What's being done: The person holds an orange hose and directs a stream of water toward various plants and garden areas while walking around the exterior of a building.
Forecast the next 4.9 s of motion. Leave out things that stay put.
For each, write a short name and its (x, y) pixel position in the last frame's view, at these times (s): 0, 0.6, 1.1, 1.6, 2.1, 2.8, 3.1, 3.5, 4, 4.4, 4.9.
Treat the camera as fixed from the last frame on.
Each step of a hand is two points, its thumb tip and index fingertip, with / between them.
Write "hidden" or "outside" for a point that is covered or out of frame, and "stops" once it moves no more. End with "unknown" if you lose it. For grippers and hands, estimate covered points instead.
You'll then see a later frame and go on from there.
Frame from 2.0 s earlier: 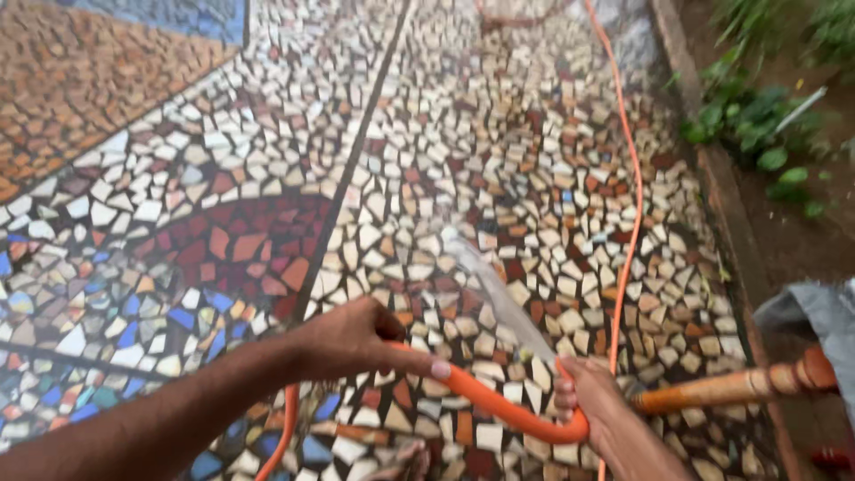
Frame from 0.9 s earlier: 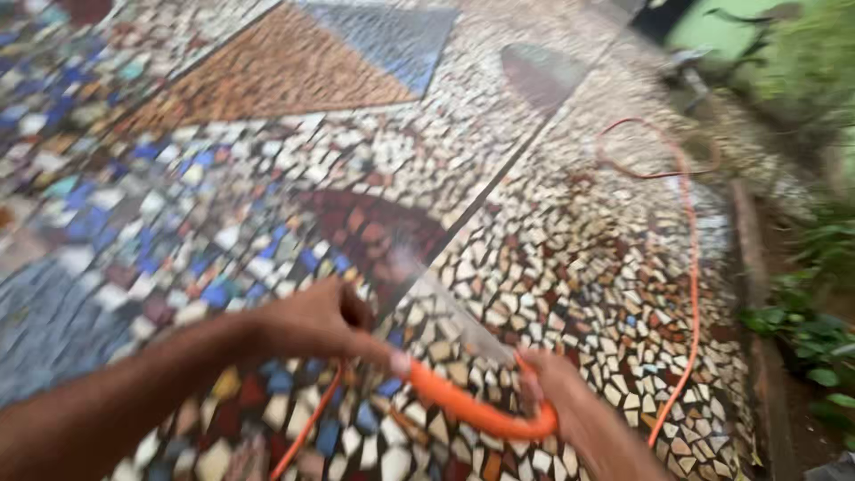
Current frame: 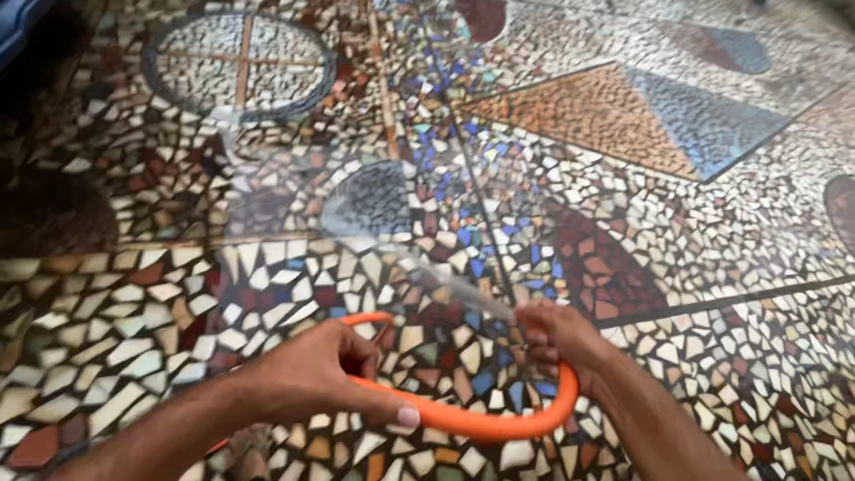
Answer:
orange garden hose: (481, 426) (330, 368) (260, 338) (283, 358) (222, 284) (183, 281) (250, 327) (291, 317) (314, 330) (332, 350) (352, 389)
left hand: (403, 430)/(341, 415) (209, 367)/(156, 369) (130, 348)/(85, 356) (158, 360)/(118, 360) (160, 370)/(127, 369) (89, 361)/(54, 365) (112, 315)/(80, 317) (156, 290)/(124, 294) (191, 291)/(163, 291) (223, 295)/(189, 291) (249, 322)/(226, 310)
right hand: (523, 309)/(533, 322) (371, 267)/(385, 279) (312, 202)/(324, 218) (370, 222)/(378, 240) (304, 247)/(321, 264) (253, 196)/(269, 216) (301, 182)/(313, 201) (350, 185)/(359, 205) (398, 204)/(402, 224) (430, 233)/(434, 253) (469, 282)/(472, 301)

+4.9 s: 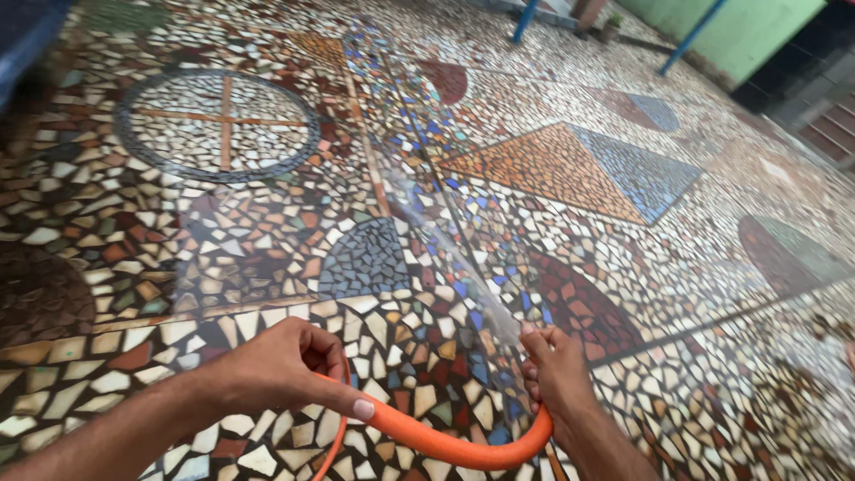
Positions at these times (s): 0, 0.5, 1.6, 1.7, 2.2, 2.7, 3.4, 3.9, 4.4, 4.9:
orange garden hose: (454, 452) (522, 464) (449, 386) (427, 382) (329, 385) (370, 390) (487, 452) outside outside outside
left hand: (363, 407)/(325, 395) (451, 408)/(408, 392) (362, 348)/(332, 344) (331, 358)/(299, 353) (243, 392)/(211, 385) (297, 389)/(262, 379) (447, 418)/(412, 393) outside/(567, 451) outside/(682, 457) (716, 452)/(669, 413)
right hand: (524, 327)/(527, 344) (605, 376)/(604, 395) (514, 279)/(518, 293) (488, 264)/(494, 279) (380, 249)/(388, 260) (449, 258)/(454, 273) (609, 384)/(609, 400) outside outside outside

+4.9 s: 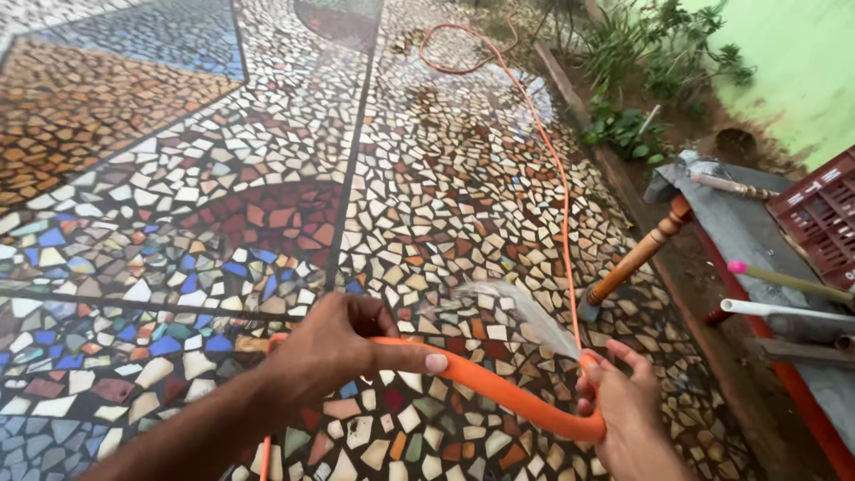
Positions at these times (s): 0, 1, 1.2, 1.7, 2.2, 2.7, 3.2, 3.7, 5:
orange garden hose: (508, 395) (446, 302) (473, 291) (510, 282) (518, 203) (560, 165) (597, 148) (599, 127) (594, 64)
left hand: (435, 365)/(388, 358) (369, 271)/(333, 274) (408, 246)/(376, 252) (487, 195)/(457, 206) (485, 119)/(467, 128) (531, 86)/(509, 99) (573, 79)/(547, 93) (567, 65)/(544, 75) (565, 17)/(548, 30)
right hand: (589, 360)/(611, 345) (540, 255)/(564, 238) (559, 268)/(584, 255) (588, 318)/(619, 322) (602, 231)/(630, 233) (634, 195)/(662, 195) (657, 169)/(681, 166) (667, 146)/(695, 144) (654, 64)/(679, 59)

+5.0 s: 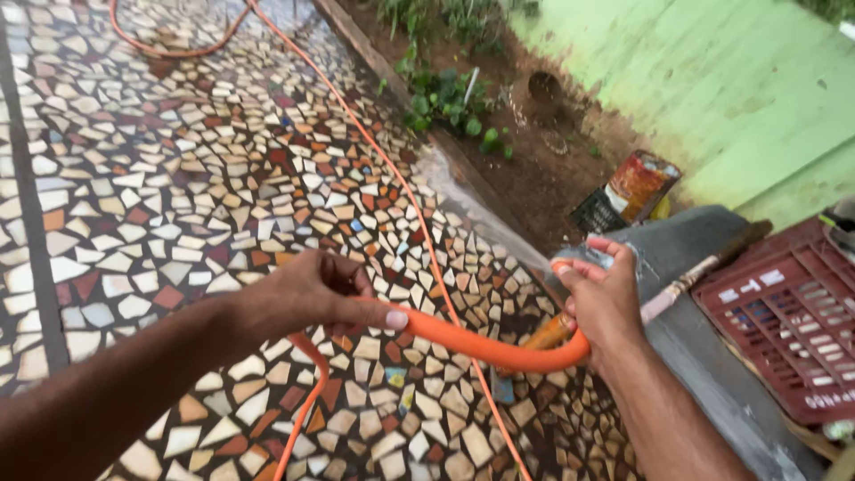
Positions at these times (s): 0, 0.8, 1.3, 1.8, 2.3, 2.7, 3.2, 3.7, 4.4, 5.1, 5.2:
orange garden hose: (484, 349) (469, 292) (437, 284) (448, 219) (445, 195) (444, 193) (456, 191) (473, 193) (477, 188) (487, 193) (487, 195)
left hand: (400, 320)/(361, 320) (386, 269)/(349, 272) (351, 248)/(312, 256) (363, 180)/(331, 195) (361, 145)/(323, 164) (361, 152)/(327, 165) (384, 155)/(345, 170) (410, 162)/(372, 179) (414, 163)/(379, 174) (430, 174)/(389, 190) (429, 179)/(391, 196)
right hand: (560, 268)/(591, 246) (549, 212)/(581, 194) (508, 204)/(531, 189) (523, 148)/(548, 133) (517, 128)/(541, 113) (519, 119)/(545, 102) (519, 109)/(546, 96) (527, 109)/(554, 97) (530, 101)/(556, 92) (538, 102)/(560, 91) (538, 101)/(557, 90)

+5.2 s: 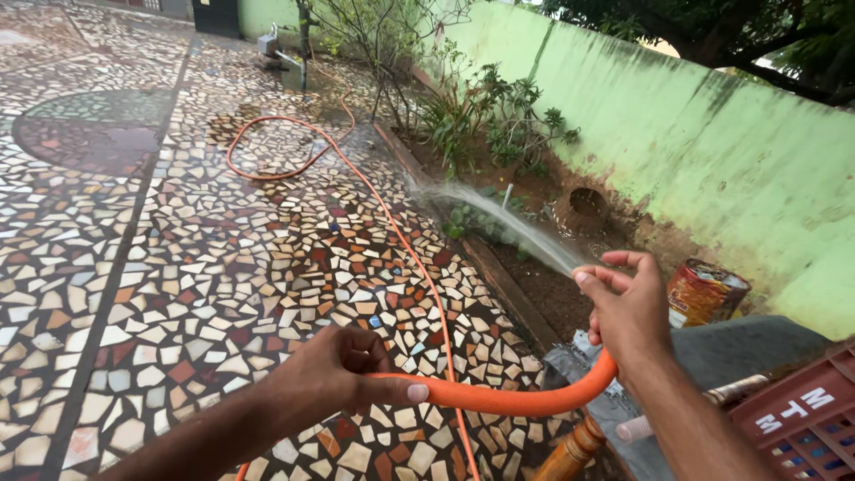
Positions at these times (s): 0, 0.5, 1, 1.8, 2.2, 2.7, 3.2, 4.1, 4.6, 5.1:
orange garden hose: (508, 402) (506, 398) (506, 403) (505, 399) (503, 398) (505, 402) (500, 408) (495, 416) (421, 469) (486, 439)
left hand: (421, 393)/(383, 403) (418, 388)/(380, 393) (413, 391)/(377, 397) (412, 392)/(375, 392) (410, 391)/(371, 395) (409, 394)/(372, 395) (405, 403)/(366, 408) (404, 404)/(360, 403) (395, 466)/(355, 452) (399, 408)/(363, 402)
right hand: (583, 274)/(609, 260) (581, 266)/(610, 256) (583, 269)/(616, 256) (581, 259)/(614, 245) (583, 255)/(617, 242) (586, 256)/(621, 245) (575, 258)/(610, 242) (566, 268)/(597, 255) (541, 409)/(566, 408) (558, 331)/(588, 330)

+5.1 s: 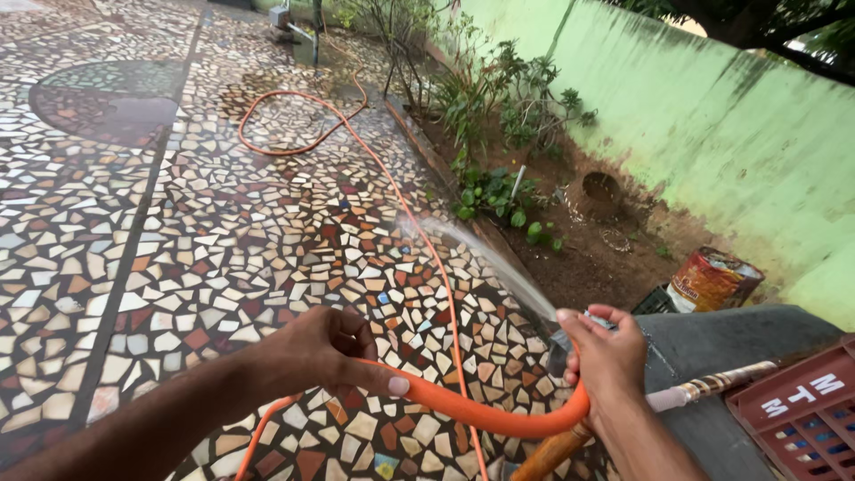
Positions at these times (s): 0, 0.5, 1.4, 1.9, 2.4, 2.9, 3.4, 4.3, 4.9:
orange garden hose: (488, 418) (479, 441) (484, 446) (470, 446) (460, 454) (381, 456) (379, 456) (423, 456) (444, 456)
left hand: (400, 385)/(364, 378) (395, 404)/(358, 395) (394, 427)/(355, 417) (374, 435)/(339, 424) (377, 421)/(337, 416) (375, 463)/(336, 448) (379, 459)/(339, 446) (386, 450)/(347, 427) (389, 436)/(349, 415)
right hand: (562, 313)/(593, 313) (546, 351)/(570, 354) (553, 323)/(580, 321) (547, 306)/(574, 301) (524, 352)/(512, 378) (502, 372)/(511, 401) (500, 393)/(503, 413) (499, 369)/(495, 384) (498, 357)/(494, 373)

